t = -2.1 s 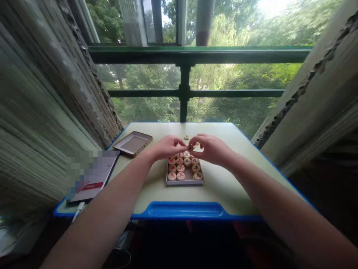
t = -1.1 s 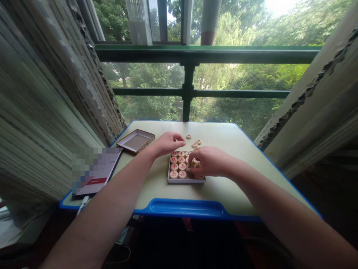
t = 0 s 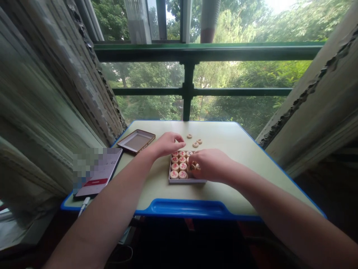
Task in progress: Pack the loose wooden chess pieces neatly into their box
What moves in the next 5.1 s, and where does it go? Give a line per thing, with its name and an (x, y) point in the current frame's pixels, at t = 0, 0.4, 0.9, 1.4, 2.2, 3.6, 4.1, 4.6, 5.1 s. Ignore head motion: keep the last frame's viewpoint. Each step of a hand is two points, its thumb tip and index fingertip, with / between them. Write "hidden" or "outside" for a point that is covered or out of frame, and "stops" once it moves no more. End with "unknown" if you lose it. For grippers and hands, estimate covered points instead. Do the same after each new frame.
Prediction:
round wooden chess piece: (200, 141) (200, 141) (200, 141) (200, 141) (200, 141) (200, 140) (196, 138) (192, 136) (190, 137)
left hand: (186, 144)/(183, 145) (187, 143)/(184, 145) (186, 143)/(183, 145) (190, 154)/(190, 154) (190, 161)/(192, 160) (192, 157)/(192, 156) (189, 141)/(188, 139) stops
right hand: (194, 170)/(193, 167) (192, 169)/(193, 165) (195, 169)/(189, 165) (200, 172)/(194, 170) (197, 173)/(195, 174) (200, 141)/(199, 137) (197, 139)/(196, 135) (196, 139)/(193, 139) (193, 144)/(190, 136)

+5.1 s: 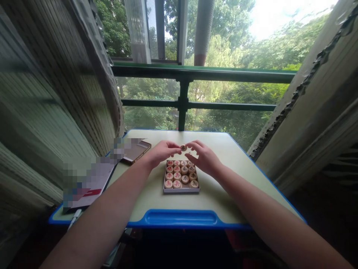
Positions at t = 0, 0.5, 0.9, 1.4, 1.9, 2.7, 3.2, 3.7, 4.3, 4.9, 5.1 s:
round wooden chess piece: (184, 148) (186, 149) (188, 158) (185, 175) stops
left hand: (183, 151)/(183, 149) (185, 152)/(184, 153) (183, 150)/(182, 148) (179, 144)/(179, 145) (178, 143)/(177, 145) (179, 143)/(178, 146) (179, 143)/(178, 146) (179, 144)/(179, 147) (178, 148)/(177, 150) (179, 153)/(179, 154) (178, 151)/(178, 153)
right hand: (187, 154)/(184, 147) (186, 153)/(184, 148) (188, 160)/(188, 156) (187, 180)/(187, 175) (189, 179)/(186, 174) (186, 181)/(185, 174) (188, 180)/(187, 175) (186, 178)/(186, 175) (194, 151)/(189, 149) (190, 155)/(191, 155) (191, 155)/(192, 155)

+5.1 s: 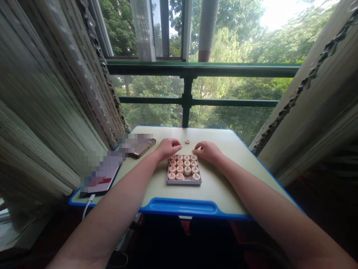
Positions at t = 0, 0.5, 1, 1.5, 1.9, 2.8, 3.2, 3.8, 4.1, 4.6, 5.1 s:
round wooden chess piece: (195, 151) (200, 150) (195, 157) (186, 176) (187, 176) (188, 177) (187, 177) stops
right hand: (194, 151)/(195, 152) (201, 148)/(201, 148) (196, 160)/(192, 156) (190, 180)/(185, 176) (190, 181)/(185, 179) (193, 178)/(191, 184) (191, 177)/(186, 180) (190, 178)/(185, 180) stops

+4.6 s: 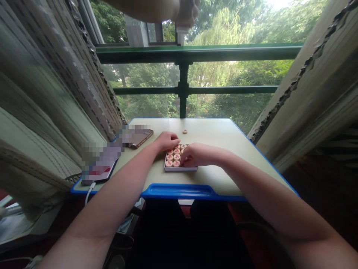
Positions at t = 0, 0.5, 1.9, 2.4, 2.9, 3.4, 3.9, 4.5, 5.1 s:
round wooden chess piece: (185, 132) (185, 132) (185, 132) (185, 132) (186, 133) (190, 133) (186, 139) (184, 148) (185, 149)
right hand: (188, 164)/(181, 166) (188, 165)/(181, 166) (188, 165)/(182, 164) (190, 133)/(185, 129) (187, 137)/(184, 131) (190, 137)/(188, 134) (185, 142)/(183, 138) (184, 148)/(179, 145) (186, 153)/(178, 148)

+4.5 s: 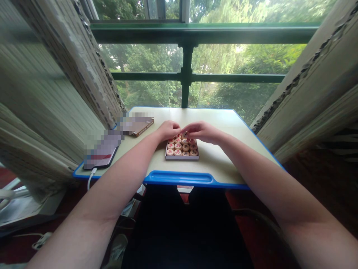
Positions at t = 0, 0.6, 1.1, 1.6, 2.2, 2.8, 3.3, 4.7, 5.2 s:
round wooden chess piece: (186, 137) (187, 138) (188, 137) (196, 129) (203, 123) (186, 148) (185, 149) (189, 144) (189, 144)
right hand: (186, 137)/(181, 134) (188, 142)/(180, 137) (189, 142)/(184, 140) (196, 130)/(194, 130) (200, 126)/(199, 125) (191, 153)/(183, 149) (191, 154)/(182, 151) (194, 159)/(182, 131) (190, 134)/(186, 128)

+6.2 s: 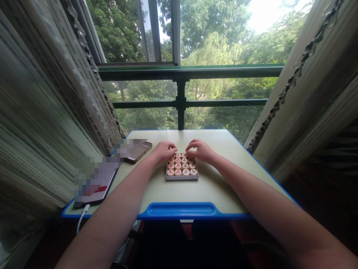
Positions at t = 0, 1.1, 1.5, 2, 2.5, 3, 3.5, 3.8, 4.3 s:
left hand: (177, 149)/(176, 151) (177, 151)/(182, 154) (183, 156)/(189, 158) (185, 154)/(189, 155) (171, 147)/(176, 146) (170, 151)/(172, 151) (166, 152)/(173, 152) (168, 152)/(173, 152) (167, 148)/(172, 148)
right hand: (187, 151)/(186, 152) (193, 161)/(191, 160) (194, 152)/(191, 152) (194, 154)/(189, 154) (194, 154)/(191, 155) (194, 148)/(192, 148) (194, 180)/(183, 147) (195, 181)/(182, 150) (193, 176)/(182, 148)

